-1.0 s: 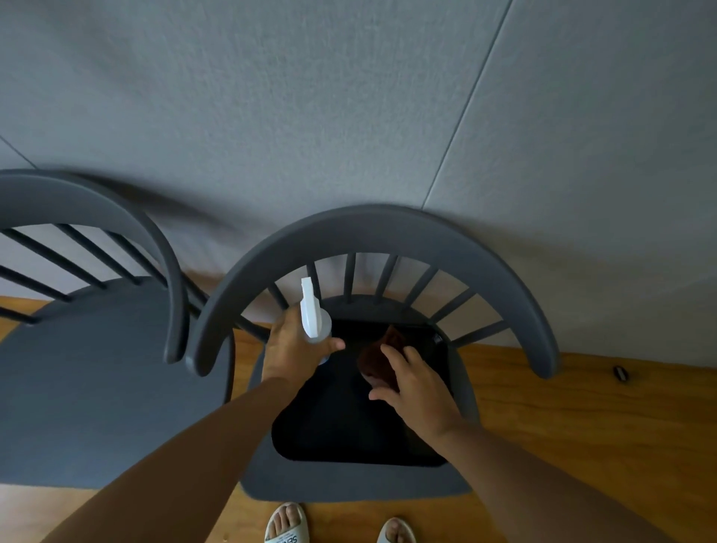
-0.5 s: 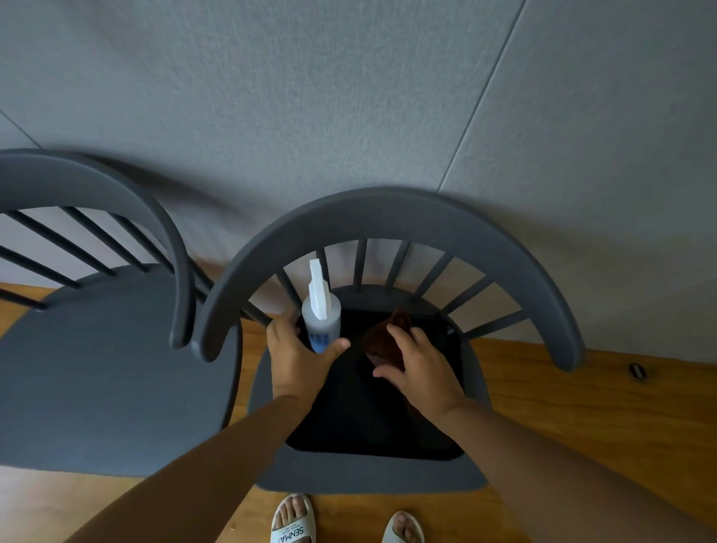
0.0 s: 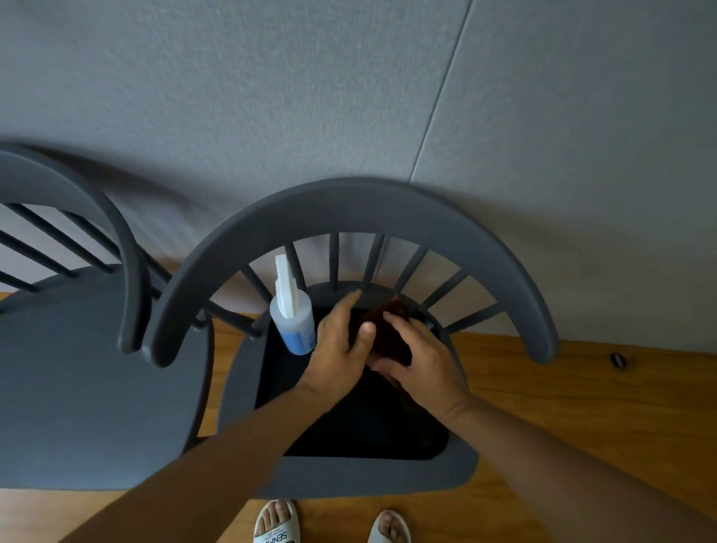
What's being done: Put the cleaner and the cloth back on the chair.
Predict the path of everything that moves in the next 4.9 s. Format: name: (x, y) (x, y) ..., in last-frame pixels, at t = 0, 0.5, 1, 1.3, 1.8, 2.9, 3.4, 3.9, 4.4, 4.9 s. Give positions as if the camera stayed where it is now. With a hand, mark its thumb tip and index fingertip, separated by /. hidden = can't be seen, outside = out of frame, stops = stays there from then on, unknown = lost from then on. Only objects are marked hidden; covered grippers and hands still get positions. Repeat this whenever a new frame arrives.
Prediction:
brown cloth: (388, 334) (393, 325) (380, 315) (396, 308) (407, 279) (380, 391) (375, 391) (393, 314) (383, 362) (389, 348)
left hand: (374, 321)/(359, 295) (382, 310)/(387, 310) (396, 285)/(401, 288) (366, 315)/(360, 314) (347, 253)/(349, 252) (342, 373)/(351, 337) (360, 357)/(348, 355) (345, 345)/(355, 331) (332, 403)/(350, 383) (359, 367)/(364, 336)
right hand: (374, 362)/(386, 314) (409, 329)/(399, 309) (403, 303)/(399, 297) (436, 282)/(435, 282) (478, 265)/(469, 263) (410, 358)/(413, 351) (411, 364)/(409, 364) (432, 346)/(431, 333) (424, 403)/(416, 387) (411, 358)/(406, 334)

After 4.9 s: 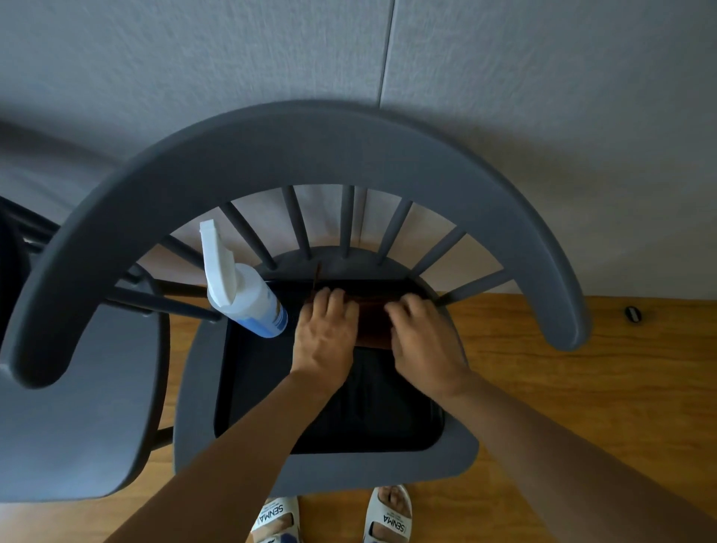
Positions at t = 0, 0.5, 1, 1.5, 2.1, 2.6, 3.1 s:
left hand: (338, 348)/(342, 311) (305, 378)/(320, 335) (314, 295)/(304, 283) (354, 324)/(343, 284) (364, 325)/(342, 284) (358, 292)/(286, 206) unknown
right hand: (399, 334)/(392, 307) (413, 362)/(389, 318) (410, 291)/(417, 276) (403, 334)/(407, 299) (382, 327)/(396, 289) (432, 322)/(461, 252) unknown

